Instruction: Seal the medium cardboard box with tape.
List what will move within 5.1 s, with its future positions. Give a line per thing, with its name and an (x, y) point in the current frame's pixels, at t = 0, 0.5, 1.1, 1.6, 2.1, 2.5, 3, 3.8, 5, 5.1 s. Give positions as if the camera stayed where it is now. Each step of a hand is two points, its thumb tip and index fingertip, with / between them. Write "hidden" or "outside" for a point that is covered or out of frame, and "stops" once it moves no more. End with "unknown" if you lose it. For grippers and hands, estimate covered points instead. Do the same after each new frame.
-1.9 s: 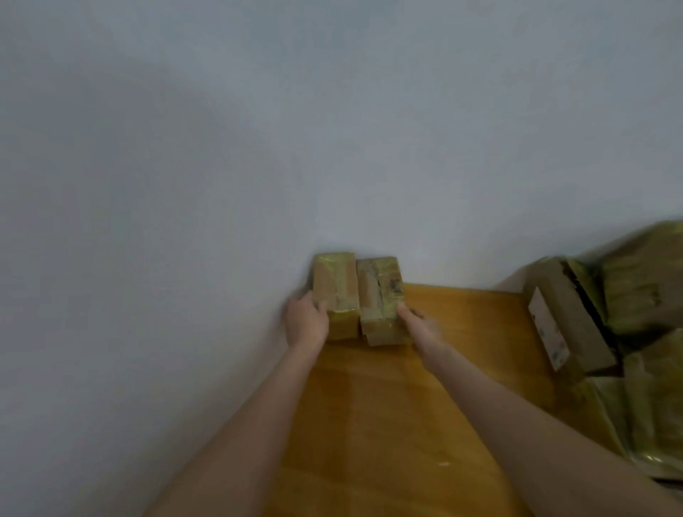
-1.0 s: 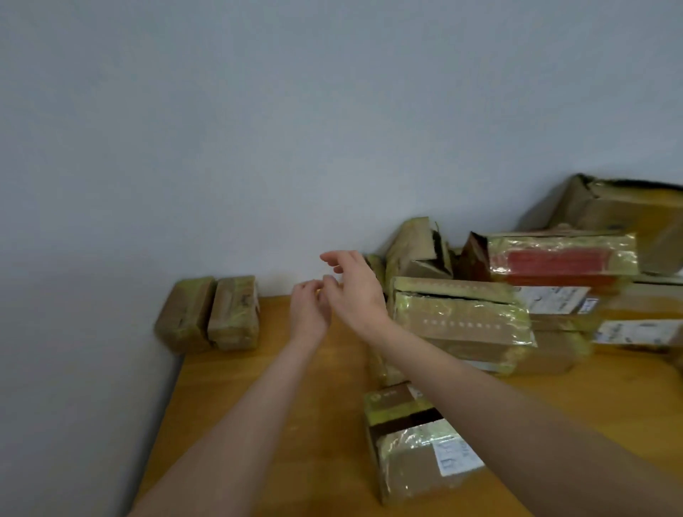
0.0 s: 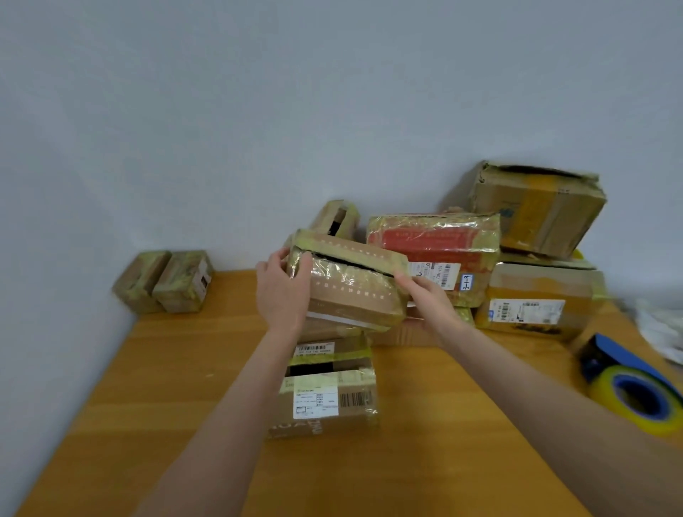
medium cardboard box with white dotted print: (348, 281) (388, 273) (505, 392) (510, 393) (524, 393) (528, 393) (530, 398) (533, 407) stops
blue tape dispenser with yellowish tape roll: (630, 386) (630, 386) (630, 386) (630, 386) (625, 387) (617, 385) (589, 338) (541, 360) (547, 366) (545, 365)
left hand: (307, 252)/(289, 248) (367, 243)/(340, 238) (518, 401)/(464, 361) (546, 422)/(493, 366) (556, 421)/(487, 369) (549, 420)/(493, 372) (528, 423)/(495, 370) (482, 351)/(482, 360) (448, 384)/(423, 373) (445, 384)/(422, 368)
right hand: (391, 273)/(395, 282) (454, 256)/(449, 263) (554, 372)/(563, 372) (551, 374)/(563, 366) (633, 381)/(649, 367) (627, 388)/(648, 385) (602, 351)/(587, 315) (567, 383)/(545, 340) (559, 379)/(536, 336) (557, 377)/(534, 335)

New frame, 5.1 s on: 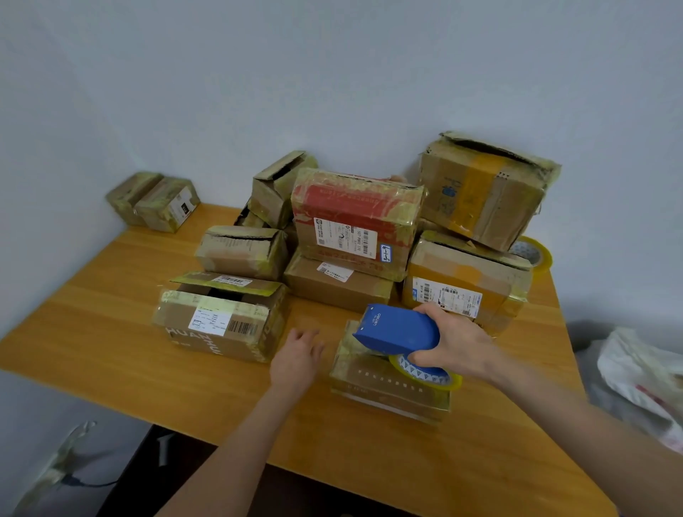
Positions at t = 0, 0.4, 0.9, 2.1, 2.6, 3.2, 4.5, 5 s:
medium cardboard box with white dotted print: (388, 376) (397, 381) (394, 375) (393, 371) (384, 368) (386, 365) (384, 362) (383, 358)
blue tape dispenser with yellowish tape roll: (408, 343) (404, 345) (452, 360) (484, 374) (479, 375) (504, 396) (502, 406) (522, 372)
left hand: (323, 338)/(315, 322) (380, 392)/(364, 334) (373, 388)/(365, 334) (400, 397)/(393, 336) (395, 399)/(398, 348) (446, 420)/(429, 349) (436, 411)/(434, 353) (457, 382)/(418, 339)
right hand: (406, 354)/(409, 313) (400, 356)/(399, 309) (448, 365)/(438, 320) (480, 385)/(465, 337) (481, 392)/(464, 346) (506, 416)/(489, 367) (489, 414)/(479, 384) (509, 365)/(512, 352)

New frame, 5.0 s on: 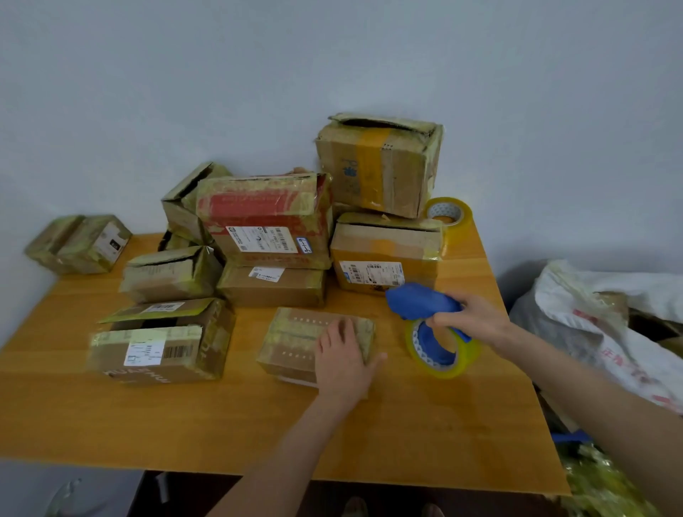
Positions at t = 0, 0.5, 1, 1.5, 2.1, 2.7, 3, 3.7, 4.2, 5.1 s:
medium cardboard box with white dotted print: (316, 346) (318, 352) (314, 350) (349, 343) (353, 337) stops
blue tape dispenser with yellowish tape roll: (433, 328) (416, 330) (408, 313) (430, 312) (400, 321) (377, 352) (441, 368) (437, 373) (436, 376) (459, 375)
left hand: (386, 352)/(349, 320) (336, 344)/(290, 314) (378, 372)/(331, 326) (338, 393)/(370, 346) (344, 306)/(355, 331) (320, 334)/(324, 344) (290, 356)/(298, 372) (307, 361)/(314, 375) (296, 374)/(293, 360) (361, 400)/(371, 348)
right hand: (426, 324)/(429, 311) (413, 325)/(420, 304) (405, 312)/(412, 285) (427, 320)/(426, 282) (415, 341)/(394, 287) (390, 370)/(377, 320) (455, 384)/(434, 333) (448, 395)/(429, 344) (446, 398)/(434, 349) (470, 393)/(442, 339)

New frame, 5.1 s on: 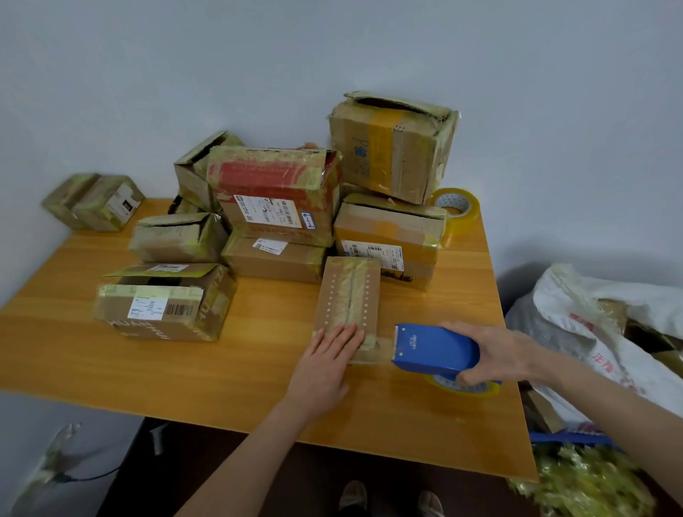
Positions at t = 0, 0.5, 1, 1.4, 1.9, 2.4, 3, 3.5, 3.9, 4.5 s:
medium cardboard box with white dotted print: (348, 308) (348, 308) (348, 308) (348, 309) (345, 309) (345, 307) (345, 306) (346, 319) (328, 324) (354, 315)
blue tape dispenser with yellowish tape roll: (444, 357) (424, 356) (431, 334) (429, 341) (439, 335) (439, 335) (439, 335) (439, 335) (439, 335) (433, 340)
left hand: (347, 373)/(362, 325) (351, 375)/(365, 326) (351, 378)/(365, 328) (330, 329)/(303, 303) (321, 336)/(320, 319) (323, 349)/(313, 342) (325, 351)/(315, 304) (345, 347)/(322, 294) (295, 328)/(299, 295) (354, 362)/(342, 308)
right hand: (452, 375)/(432, 323) (421, 367)/(408, 332) (416, 323)/(429, 314) (413, 313)/(436, 299) (366, 331)/(373, 324) (360, 350)/(362, 321) (356, 354)/(362, 325) (351, 346)/(339, 344) (351, 337)/(366, 288) (427, 325)/(452, 299)

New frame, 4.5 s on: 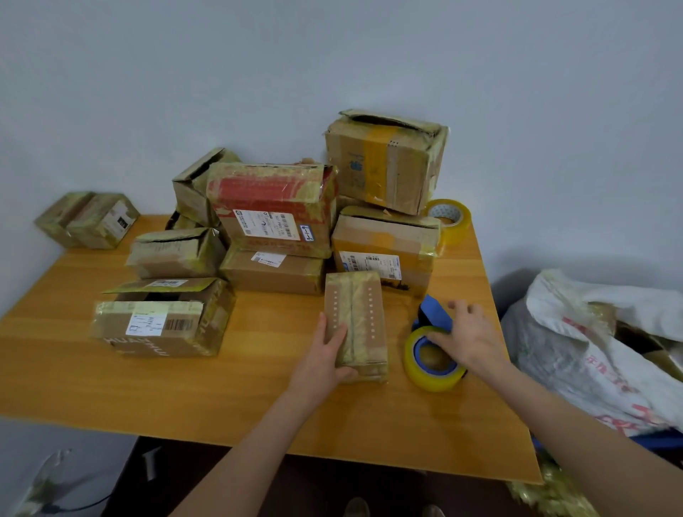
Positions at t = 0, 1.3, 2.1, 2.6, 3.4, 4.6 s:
blue tape dispenser with yellowish tape roll: (433, 346) (413, 319) (433, 355) (443, 357) (429, 366) (433, 369)
left hand: (356, 371)/(343, 318) (355, 307)/(360, 314) (303, 346)/(304, 359) (303, 346)/(305, 362) (367, 371)/(371, 338) (363, 388)/(373, 337)
right hand: (427, 332)/(450, 306) (425, 351)/(417, 303) (446, 375)/(419, 326) (453, 379)/(433, 330) (430, 386)/(424, 334) (436, 384)/(417, 346)

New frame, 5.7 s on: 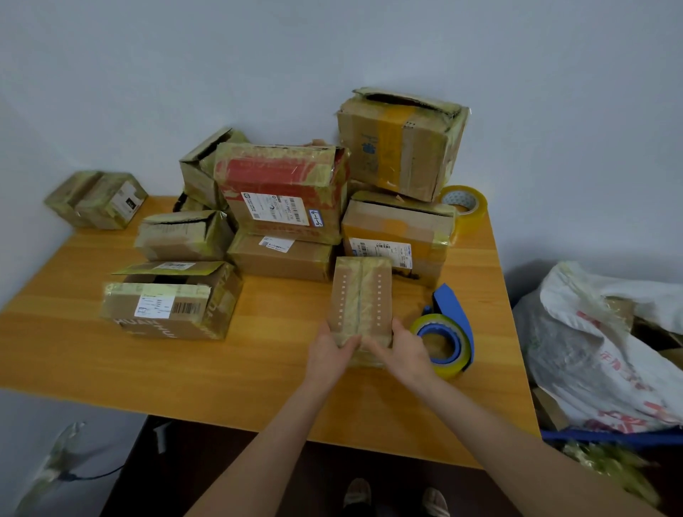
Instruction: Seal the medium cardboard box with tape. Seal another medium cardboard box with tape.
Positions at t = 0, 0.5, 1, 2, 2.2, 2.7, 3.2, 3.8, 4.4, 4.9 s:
medium cardboard box with white dotted print: (361, 308) (358, 310) (358, 306) (358, 307) (356, 307) (300, 294) (120, 241) outside outside outside
left hand: (356, 332)/(338, 320) (330, 341)/(323, 328) (355, 351)/(327, 326) (333, 322)/(327, 318) (340, 319)/(321, 309) (287, 331)/(278, 312) (125, 279)/(119, 266) (6, 258)/(10, 260) (10, 246)/(16, 237) (107, 240)/(114, 239)
right hand: (363, 333)/(385, 317) (376, 340)/(394, 313) (362, 350)/(383, 315) (369, 325)/(394, 302) (365, 324)/(389, 315) (311, 339)/(339, 317) (156, 281)/(189, 255) (12, 264)/(50, 248) (34, 256)/(54, 244) (114, 215)/(124, 200)

